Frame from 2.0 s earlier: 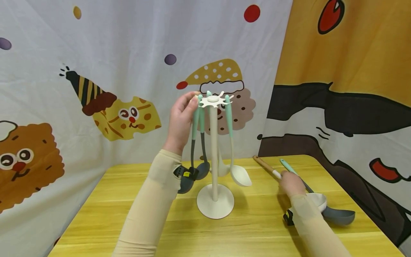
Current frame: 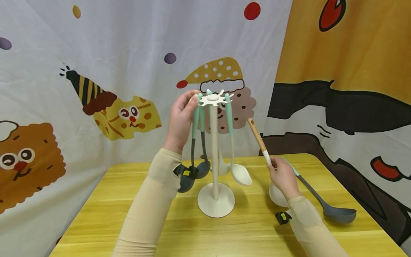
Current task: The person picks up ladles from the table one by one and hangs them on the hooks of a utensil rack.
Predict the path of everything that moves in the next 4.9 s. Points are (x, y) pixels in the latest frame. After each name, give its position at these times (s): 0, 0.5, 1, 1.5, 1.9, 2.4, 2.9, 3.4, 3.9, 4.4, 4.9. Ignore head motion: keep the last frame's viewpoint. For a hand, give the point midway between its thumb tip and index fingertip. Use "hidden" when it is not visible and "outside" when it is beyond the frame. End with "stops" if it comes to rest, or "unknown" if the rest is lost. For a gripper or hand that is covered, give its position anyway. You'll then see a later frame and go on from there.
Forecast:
white ladle with wooden handle: (270, 164) (268, 156) (268, 148) (263, 144) (259, 144) (251, 148) (249, 149) (246, 151) (240, 154) (237, 154) (235, 153)
right hand: (270, 163) (269, 156) (268, 150) (263, 150) (258, 151) (251, 155) (248, 156) (245, 158) (238, 161) (236, 162) (233, 160)

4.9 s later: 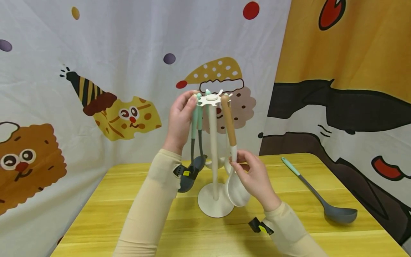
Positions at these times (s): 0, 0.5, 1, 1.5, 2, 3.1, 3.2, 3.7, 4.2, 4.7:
right hand: (232, 160) (232, 161) (233, 161) (234, 163) (235, 166) (245, 172) (247, 172) unknown

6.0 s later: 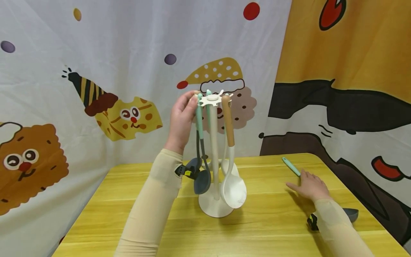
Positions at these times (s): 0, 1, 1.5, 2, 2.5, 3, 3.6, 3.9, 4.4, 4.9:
dark gray ladle with mint handle: (315, 191) (314, 191) (311, 192) (304, 185) (292, 179) (277, 172) (268, 161) (266, 156) (261, 153) (251, 155)
right hand: (297, 178) (313, 186) (309, 189) (299, 183) (288, 176) (277, 168) (270, 161) (268, 159) (264, 157) (254, 159)

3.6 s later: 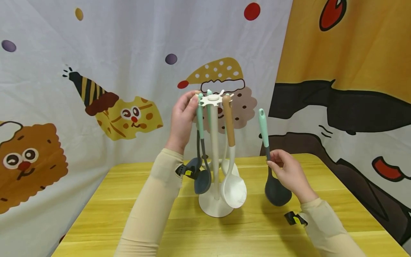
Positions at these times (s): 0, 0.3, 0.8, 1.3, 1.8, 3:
dark gray ladle with mint handle: (269, 161) (267, 156) (262, 152) (252, 153) (240, 157) (225, 167)
right hand: (271, 161) (269, 158) (264, 157) (254, 159) (240, 162) (225, 172)

